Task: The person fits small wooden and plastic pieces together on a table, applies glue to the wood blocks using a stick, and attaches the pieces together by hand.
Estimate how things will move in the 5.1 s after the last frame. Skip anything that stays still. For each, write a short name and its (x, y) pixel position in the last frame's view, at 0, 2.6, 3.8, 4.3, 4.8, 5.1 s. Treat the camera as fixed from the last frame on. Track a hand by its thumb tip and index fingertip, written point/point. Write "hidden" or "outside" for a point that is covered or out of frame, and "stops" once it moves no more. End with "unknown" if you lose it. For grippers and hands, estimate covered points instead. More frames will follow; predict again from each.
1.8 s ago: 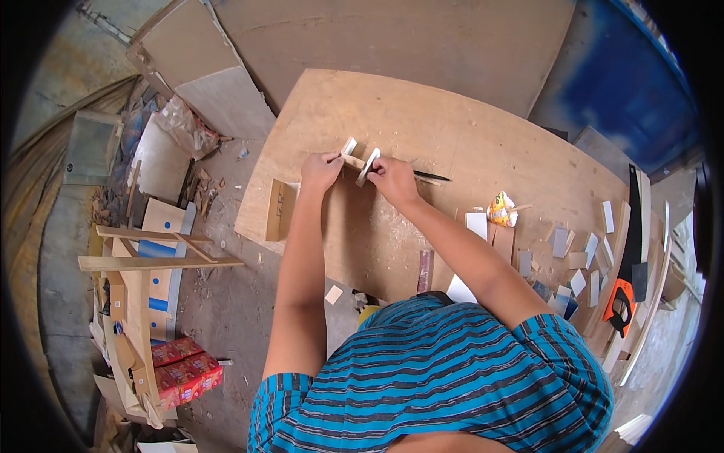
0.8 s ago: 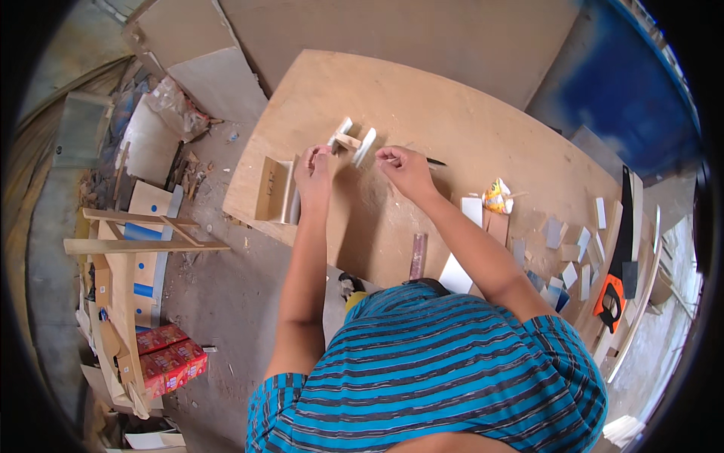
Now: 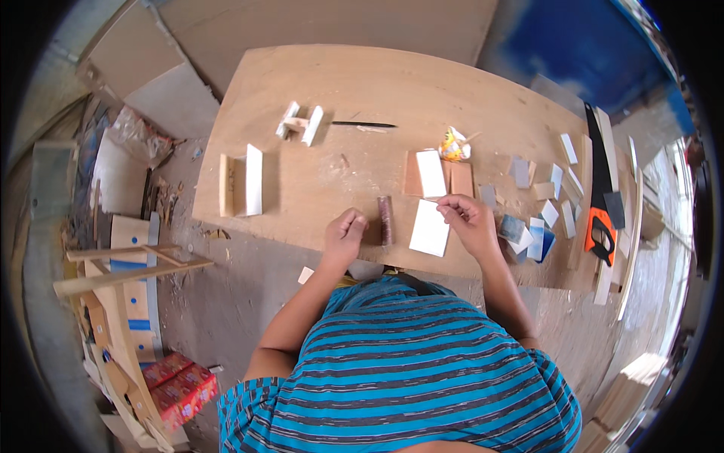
white rectangular board: (305, 275) (309, 281) (372, 223) (400, 264) (336, 190) (354, 133)
thin wooden glue stick: (432, 204) hidden hidden hidden (466, 216) (464, 202)
left hand: (361, 215)/(363, 228) (313, 290)/(306, 287) (352, 251)/(360, 255) (391, 275)/(385, 281) (326, 201)/(330, 206) (357, 151)/(358, 142)
right hand: (442, 206)/(440, 202) (488, 226)/(497, 197) (423, 242)/(431, 221) (439, 244)/(442, 230) (465, 220)/(466, 214) (472, 211)/(472, 206)

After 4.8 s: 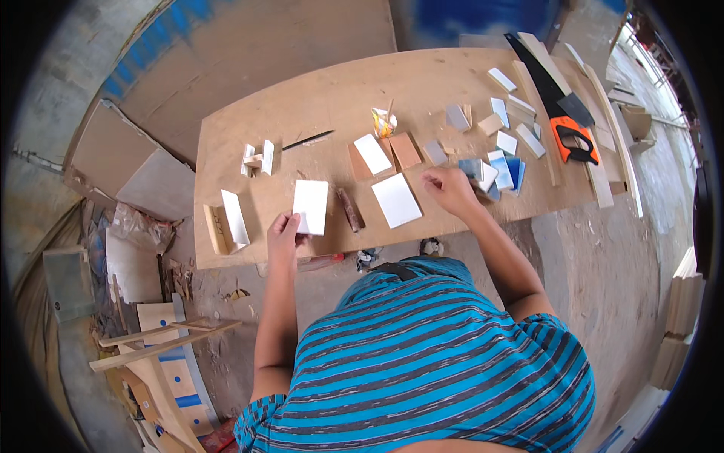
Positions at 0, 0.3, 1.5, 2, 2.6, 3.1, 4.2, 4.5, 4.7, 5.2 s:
white rectangular board: (310, 207) (312, 149) (346, 128) (314, 163) (328, 196) (327, 205) (313, 172) (313, 157) (337, 128) (339, 115)
narrow white and brown wood block: (372, 154) (372, 154) (372, 154) (377, 147) (351, 182) (348, 188) (381, 138) stops
thin wooden glue stick: (425, 180) (417, 168) (375, 134) hidden hidden hidden hidden hidden hidden hidden
left hand: (295, 214)/(301, 217) (310, 165)/(310, 159) (331, 144)/(330, 144) (301, 177)/(308, 170) (304, 204)/(311, 201) (303, 203)/(309, 200) (306, 192)/(305, 183) (306, 178)/(305, 168) (330, 146)/(328, 137) (353, 193)/(365, 166)
right hand: (426, 184)/(425, 179) (427, 173)/(426, 169) (380, 148)/(383, 130) (385, 161)/(377, 155) (363, 202)/(345, 176) (361, 207)/(343, 184) (364, 195)/(358, 171) (403, 154)/(407, 135) (401, 168)/(402, 144) (403, 160)/(406, 135)

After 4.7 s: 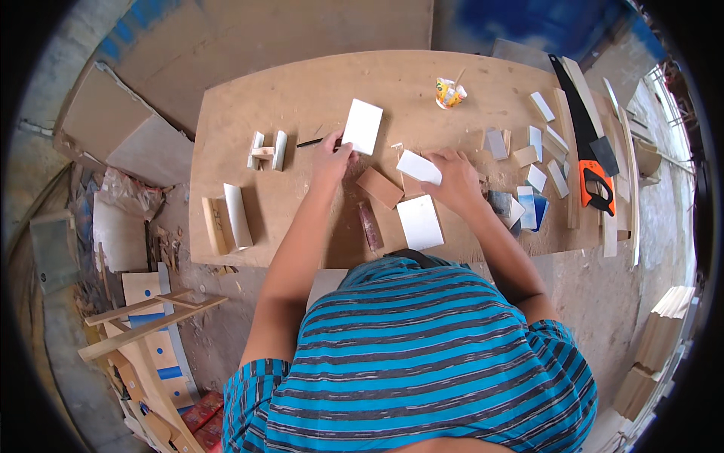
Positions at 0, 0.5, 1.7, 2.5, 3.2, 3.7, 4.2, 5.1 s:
wide white-faced wood board: (420, 222) (420, 222) (457, 216) stops
narrow white and brown wood block: (420, 168) (420, 168) (420, 168) (373, 206) (362, 205) (357, 203) (373, 207) (366, 245)
narrow white and brown wood block: (380, 187) (388, 192) (357, 217) (347, 222) (339, 211) (339, 209) (336, 225) (333, 250)
left hand: (350, 145)/(348, 133) (372, 204)/(388, 177) (355, 211)/(363, 203) (353, 215)/(355, 199) (357, 221)/(355, 201) (357, 216)/(357, 200) (338, 220)/(346, 197) (355, 267)/(351, 241)
right hand: (427, 185)/(431, 158) (431, 177)/(437, 150) (445, 191)/(450, 168) (384, 212)/(385, 202) (379, 224)/(380, 195) (374, 226)/(379, 206) (390, 212)/(376, 183) (385, 244)/(366, 216)

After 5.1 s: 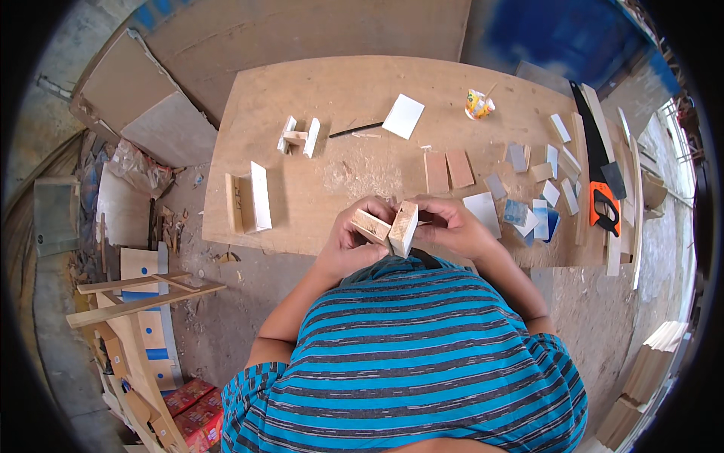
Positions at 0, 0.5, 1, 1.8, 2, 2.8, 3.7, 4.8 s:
wide white-faced wood board: (482, 214) (482, 214) (482, 214) (482, 214) (482, 214) (482, 214) (482, 214) (432, 206)
narrow white and brown wood block: (403, 228) (421, 233) (424, 240) (428, 234) (422, 225) (415, 212) (445, 178) (453, 167)
narrow white and brown wood block: (371, 228) (389, 237) (393, 251) (401, 262) (400, 250) (394, 240) (394, 222) (402, 220)
left hand: (388, 250)/(386, 224) (406, 253)/(400, 234) (414, 264)/(409, 242) (416, 260)/(414, 245) (414, 248)/(412, 232) (408, 237)/(406, 220) (406, 251)/(385, 178) (410, 249)/(393, 180)
right hand: (413, 234)/(397, 206) (420, 233)/(407, 211) (422, 233)/(408, 219) (423, 227)/(415, 216) (423, 221)/(416, 195) (418, 250)/(411, 203) (442, 202)/(457, 156) (430, 207)/(439, 215)

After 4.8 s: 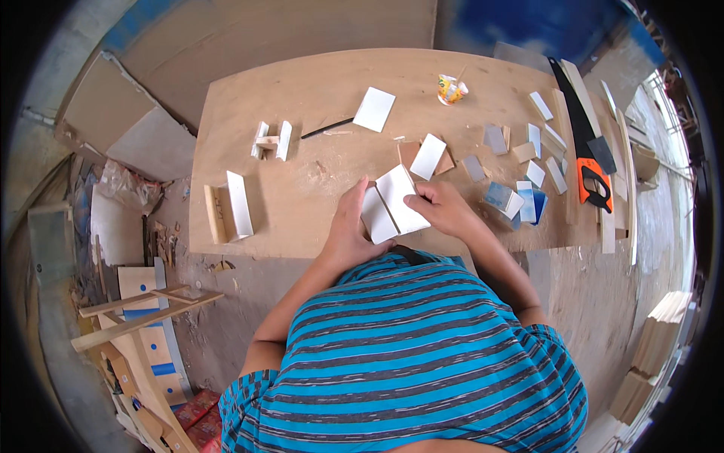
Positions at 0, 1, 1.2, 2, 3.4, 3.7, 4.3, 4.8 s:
wide white-faced wood board: (403, 199) (356, 172) (355, 172) (367, 164) (346, 159) (348, 150) (333, 146) (318, 156)
narrow white and brown wood block: (378, 215) (362, 195) (365, 197) (356, 193) (353, 189) (358, 183) (361, 190) (369, 203)
left hand: (391, 243)/(364, 175) (386, 216)/(324, 159) (388, 219)/(334, 158) (388, 213)/(320, 155) (345, 187)/(323, 159) (352, 190)/(329, 156) (356, 197)/(349, 173) (363, 221)/(343, 168)
right hand: (406, 200)/(417, 207) (386, 194)/(385, 187) (385, 195)/(384, 185) (386, 198)/(379, 182) (360, 226)/(367, 177) (370, 210)/(375, 159) (384, 196)/(370, 160) (393, 200)/(379, 185)

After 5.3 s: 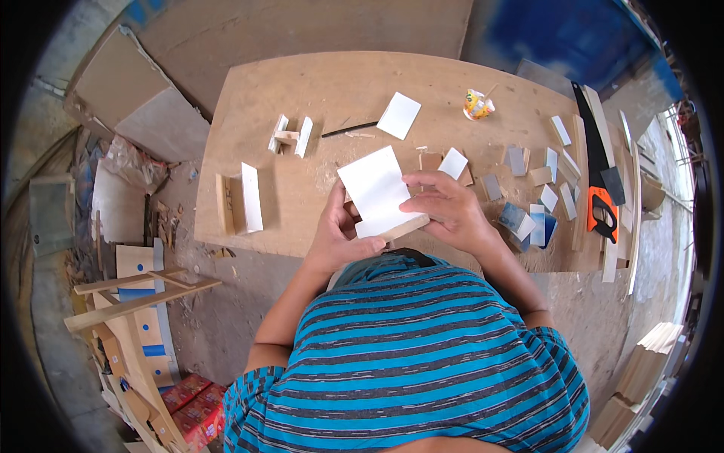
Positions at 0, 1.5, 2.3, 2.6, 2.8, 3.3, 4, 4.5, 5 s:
wide white-faced wood board: (373, 178) (380, 185) (380, 184) (380, 185) (379, 183) (350, 178) (349, 182) (353, 180) (368, 186)
narrow white and brown wood block: (451, 164) (451, 164) (451, 164) (451, 164) (451, 164) (449, 171) (407, 197) (438, 175) (448, 175)
narrow white and brown wood block: (393, 222) (396, 223) (394, 215) (396, 223) (395, 221) (369, 207) (372, 207) (373, 207) (387, 219)
left hand: (385, 241)/(360, 170) (395, 248)/(345, 166) (384, 227)/(366, 181) (393, 238)/(363, 174) (393, 237)/(364, 174) (366, 223)/(340, 174) (371, 225)/(349, 180) (369, 222)/(352, 182) (385, 236)/(371, 193)
right hand: (423, 218)/(406, 204) (409, 243)/(407, 177) (410, 222)/(403, 192) (418, 221)/(405, 205) (417, 217)/(405, 204) (456, 184)/(443, 162) (406, 220)/(404, 185) (433, 189)/(433, 162) (418, 233)/(409, 179)

